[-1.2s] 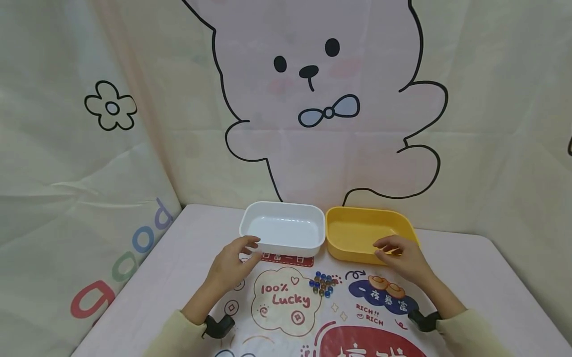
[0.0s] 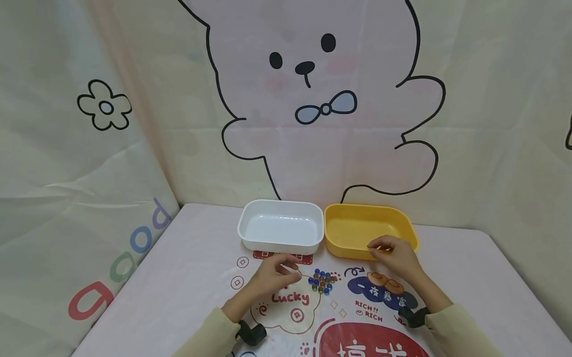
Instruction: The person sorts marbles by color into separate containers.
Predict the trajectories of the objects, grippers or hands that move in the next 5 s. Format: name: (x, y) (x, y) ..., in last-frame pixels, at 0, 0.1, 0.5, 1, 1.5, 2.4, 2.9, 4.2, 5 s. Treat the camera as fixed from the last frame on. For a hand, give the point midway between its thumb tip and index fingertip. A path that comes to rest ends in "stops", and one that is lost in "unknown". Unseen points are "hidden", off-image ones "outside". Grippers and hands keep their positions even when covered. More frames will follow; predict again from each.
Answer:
blue glass marble: (311, 281) (311, 281) (311, 281) (311, 281) (311, 279) (311, 280) (311, 280) (302, 249) (294, 216)
left hand: (304, 271) (307, 272) (313, 278) (315, 281) (315, 282) (315, 284) (315, 284) (305, 251) (298, 219)

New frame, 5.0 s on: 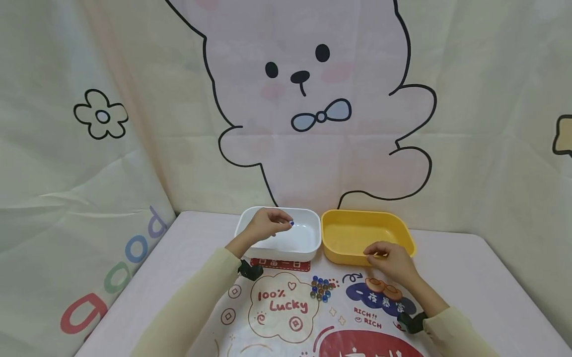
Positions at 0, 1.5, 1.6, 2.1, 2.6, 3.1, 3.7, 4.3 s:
blue glass marble: (291, 223) (281, 230) (281, 231) (281, 232) (271, 225) stops
left hand: (295, 226) (285, 236) (285, 236) (285, 237) (285, 233) (287, 234) (294, 241) (313, 263)

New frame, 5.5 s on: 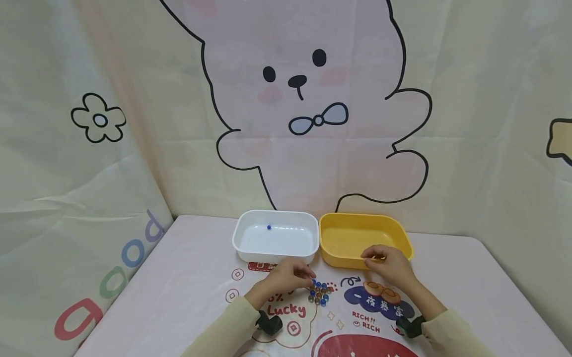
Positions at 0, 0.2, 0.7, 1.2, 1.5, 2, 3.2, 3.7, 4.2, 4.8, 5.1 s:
blue glass marble: (314, 282) (314, 282) (314, 281) (314, 281) (314, 282) (314, 281) (310, 270) (305, 250) (300, 236) (294, 232) (291, 232)
left hand: (319, 283) (319, 284) (319, 283) (319, 284) (318, 284) (317, 283) (314, 273) (310, 254) (305, 239) (298, 235) (294, 235)

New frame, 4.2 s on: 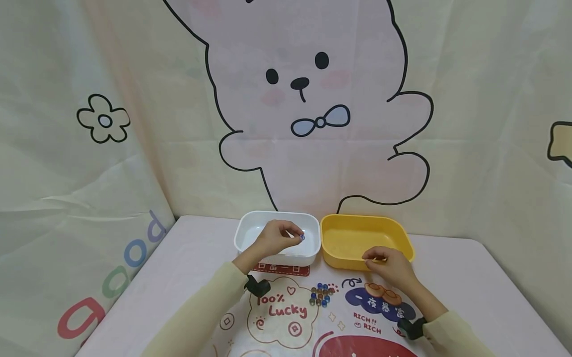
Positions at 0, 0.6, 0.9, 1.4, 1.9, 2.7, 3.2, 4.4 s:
blue glass marble: (302, 237) (296, 233) (292, 232) (291, 233) (289, 238) (302, 251) stops
left hand: (306, 240) (300, 236) (296, 236) (293, 236) (292, 242) (297, 238) (299, 240) (316, 292)

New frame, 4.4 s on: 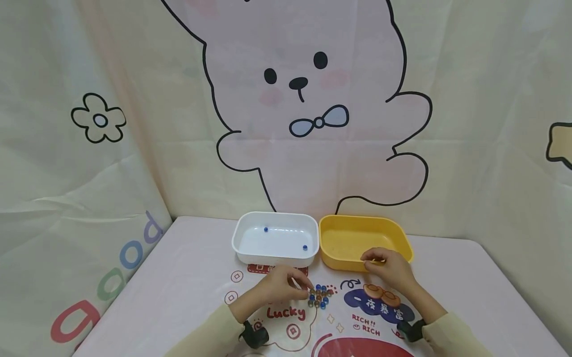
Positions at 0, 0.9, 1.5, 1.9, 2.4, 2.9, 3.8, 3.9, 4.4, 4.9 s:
blue glass marble: (312, 297) (312, 297) (312, 298) (311, 298) (311, 297) (311, 296) (301, 266) (300, 261) (293, 244) (288, 238)
left hand: (314, 294) (317, 300) (315, 302) (315, 302) (315, 302) (314, 298) (305, 267) (304, 265) (298, 247) (291, 240)

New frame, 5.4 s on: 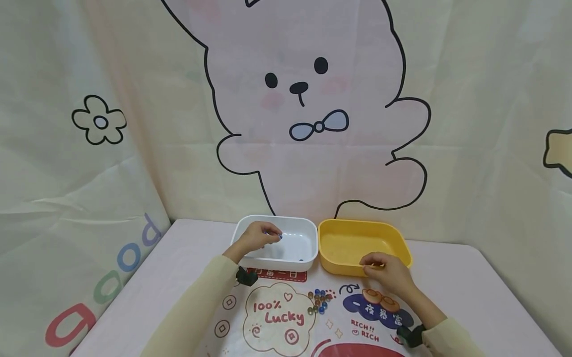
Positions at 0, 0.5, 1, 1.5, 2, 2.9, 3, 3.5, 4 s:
blue glass marble: (281, 237) (275, 238) (273, 242) (273, 245) hidden hidden hidden hidden (263, 234)
left hand: (284, 238) (279, 240) (277, 243) (276, 246) (280, 242) (285, 233) (285, 234) (290, 247) (305, 262)

